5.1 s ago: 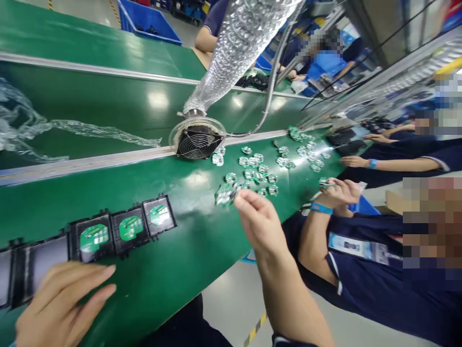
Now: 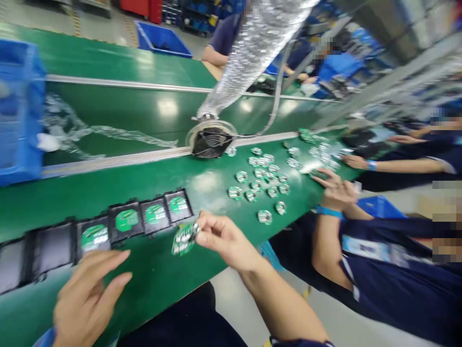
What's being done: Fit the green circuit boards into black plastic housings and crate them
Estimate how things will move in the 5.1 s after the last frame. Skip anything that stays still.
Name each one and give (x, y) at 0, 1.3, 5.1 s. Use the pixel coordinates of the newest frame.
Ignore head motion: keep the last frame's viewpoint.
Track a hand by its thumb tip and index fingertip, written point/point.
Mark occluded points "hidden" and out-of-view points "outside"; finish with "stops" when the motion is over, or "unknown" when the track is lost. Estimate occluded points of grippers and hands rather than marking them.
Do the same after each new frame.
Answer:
green circuit board: (186, 238) (52, 249) hidden
left hand: (120, 273)/(121, 258) (42, 248)/(47, 240) unknown
right hand: (195, 237)/(195, 239) (94, 288)/(76, 290) (324, 167)/(313, 173)

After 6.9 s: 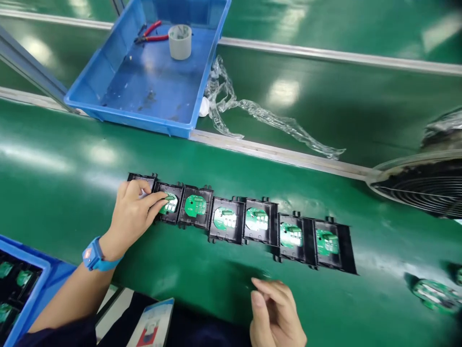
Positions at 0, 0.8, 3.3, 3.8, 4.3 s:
right hand: (253, 291)/(251, 284) (236, 284)/(233, 281) outside unknown

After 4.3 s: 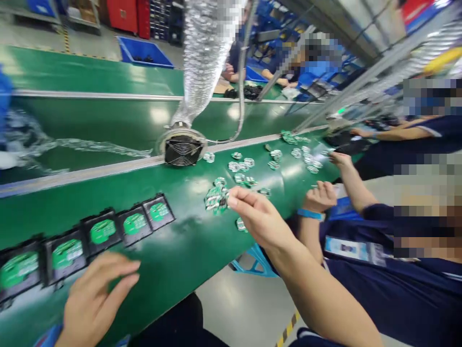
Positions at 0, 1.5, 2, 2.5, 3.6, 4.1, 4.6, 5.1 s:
green circuit board: (217, 199) outside outside outside outside outside outside hidden
left hand: (133, 278)/(137, 269) outside outside outside outside outside outside unknown

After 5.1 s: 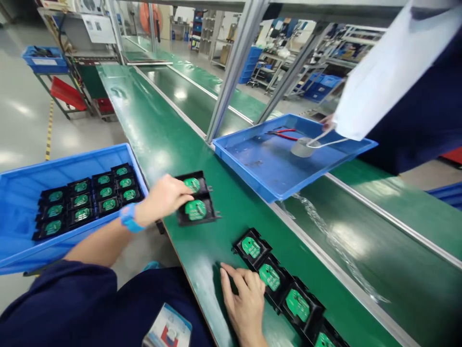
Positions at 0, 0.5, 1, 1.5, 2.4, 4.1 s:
green circuit board: (195, 209) (95, 194) (98, 190) hidden hidden hidden
green circuit board: (191, 185) (95, 181) (96, 178) hidden hidden hidden
pair of black plastic housings: (194, 198) (96, 187) (99, 184) hidden hidden hidden
clear plastic film strip: (325, 231) (325, 231) (325, 231) (325, 231) (325, 231) (321, 218)
left hand: (191, 197)/(188, 195) (99, 185)/(93, 188) (105, 180)/(101, 186) (173, 182)/(178, 171) (301, 196)/(287, 186) unknown
right hand: (224, 272)/(223, 265) (205, 275)/(208, 260) (205, 269)/(207, 258) (213, 269)/(213, 263) (297, 274)/(293, 265) (272, 218)/(277, 216)

